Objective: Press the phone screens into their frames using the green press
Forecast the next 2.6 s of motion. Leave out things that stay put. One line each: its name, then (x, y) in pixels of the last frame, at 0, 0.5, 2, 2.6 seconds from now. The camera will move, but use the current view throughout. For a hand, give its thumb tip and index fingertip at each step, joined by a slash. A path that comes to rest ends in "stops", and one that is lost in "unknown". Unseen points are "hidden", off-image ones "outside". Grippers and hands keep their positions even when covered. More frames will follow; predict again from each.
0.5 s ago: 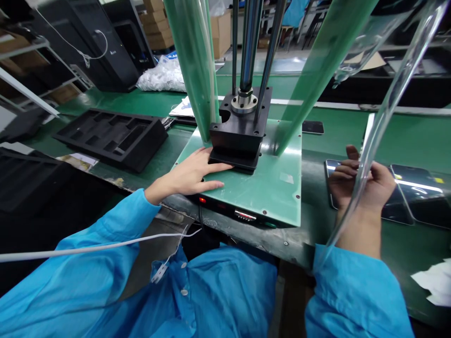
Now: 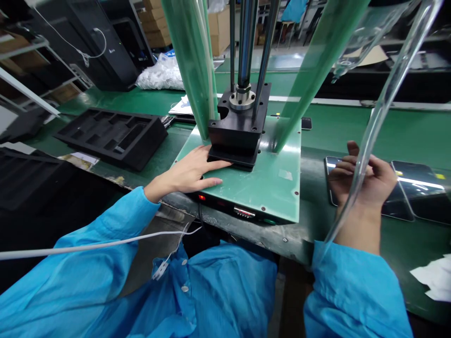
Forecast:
black-screen phone with white frame: (367, 143) (369, 145) hidden (377, 136)

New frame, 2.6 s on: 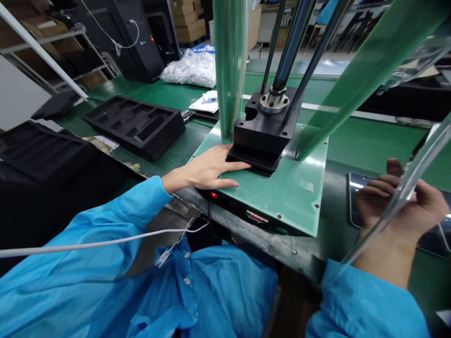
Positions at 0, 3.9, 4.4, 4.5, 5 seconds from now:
black-screen phone with yellow tab: hidden (241, 113) (226, 97) (209, 89) hidden
left hand: (237, 188)/(250, 166) (231, 121)/(240, 113) (225, 99)/(226, 101) (214, 83)/(215, 89) (165, 153)/(177, 162)

